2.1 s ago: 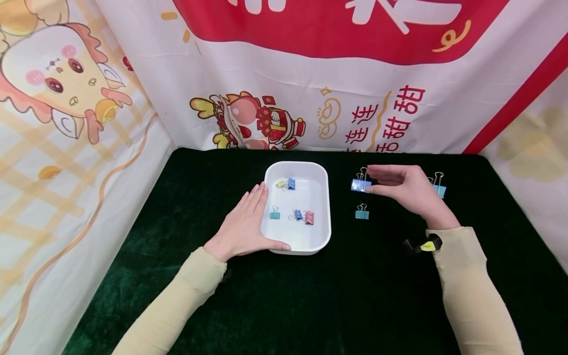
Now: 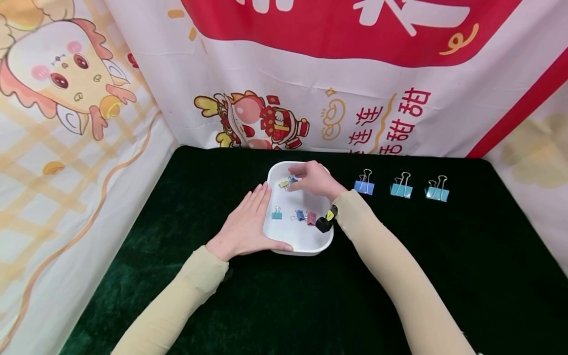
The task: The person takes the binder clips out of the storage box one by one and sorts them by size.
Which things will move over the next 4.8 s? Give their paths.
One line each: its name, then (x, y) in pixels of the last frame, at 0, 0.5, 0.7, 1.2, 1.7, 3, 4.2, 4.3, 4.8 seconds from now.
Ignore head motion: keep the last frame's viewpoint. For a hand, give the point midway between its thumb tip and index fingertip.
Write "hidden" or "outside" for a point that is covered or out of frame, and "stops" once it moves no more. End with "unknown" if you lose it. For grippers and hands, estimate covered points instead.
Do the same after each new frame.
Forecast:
medium blue binder clip: (293, 181) (290, 190) (286, 194) (283, 200) (285, 199) (332, 172) (392, 196) (396, 201) (409, 217)
right hand: (284, 180) (286, 187) (285, 194) (279, 195) (279, 195) (329, 165) (388, 188) (391, 192) (404, 209)

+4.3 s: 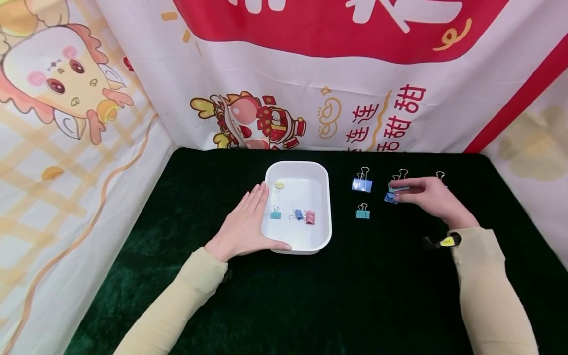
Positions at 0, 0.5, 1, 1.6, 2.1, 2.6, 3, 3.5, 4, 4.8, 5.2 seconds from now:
medium blue binder clip: (391, 197) (405, 214) stops
right hand: (387, 190) (401, 206) (403, 202) (383, 189) (345, 194) (312, 209) (297, 209) (295, 211) (298, 215) (299, 222) (299, 220)

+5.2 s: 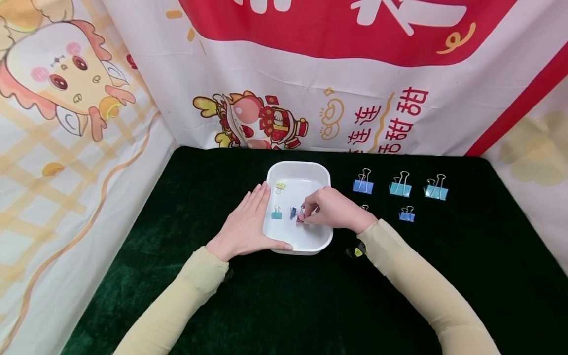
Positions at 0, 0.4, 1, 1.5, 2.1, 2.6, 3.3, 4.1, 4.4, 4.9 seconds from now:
pink binder clip: (301, 218) (306, 210) (346, 181) (382, 175) (424, 179) (437, 198) (441, 218) stops
right hand: (300, 220) (300, 207) (343, 179) (380, 172) (423, 177) (433, 194) (436, 211) (424, 184) (399, 178) (349, 190)

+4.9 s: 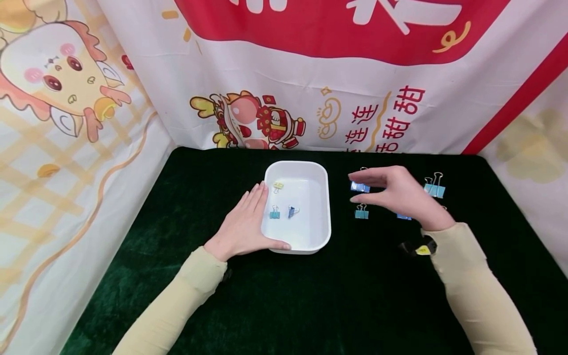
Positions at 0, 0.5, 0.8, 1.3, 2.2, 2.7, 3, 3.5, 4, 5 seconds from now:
small blue binder clip: (292, 212) (292, 212) (292, 212) (292, 212) (296, 212) (299, 203) (305, 193) (323, 179) (349, 174) (362, 206)
right hand: (346, 188) (299, 209) (290, 210) (291, 210) (291, 213) (294, 202) (301, 193) (321, 178) (347, 173) (359, 203)

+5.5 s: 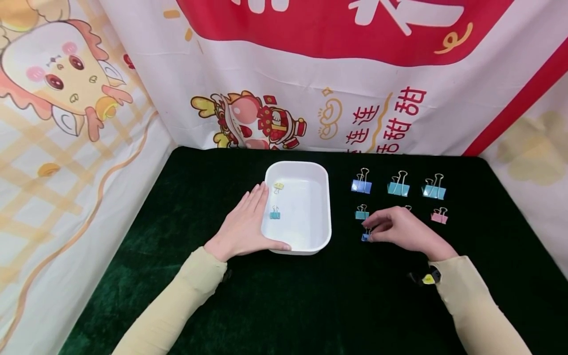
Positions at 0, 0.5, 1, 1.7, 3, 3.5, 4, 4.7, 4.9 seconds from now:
right hand: (361, 231) (361, 234) (361, 225) (330, 210) (275, 199) (269, 195) (269, 201) (270, 208) (271, 208)

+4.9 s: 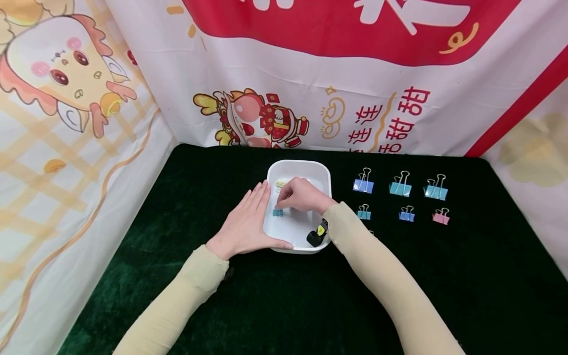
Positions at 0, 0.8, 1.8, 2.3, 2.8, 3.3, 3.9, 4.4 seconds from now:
small teal binder clip: (278, 212) (281, 189) (326, 185) (353, 196) (378, 211) (401, 225) (411, 240) (412, 240)
right hand: (273, 207) (277, 188) (323, 183) (351, 194) (374, 206) (397, 218) (407, 233) (409, 232)

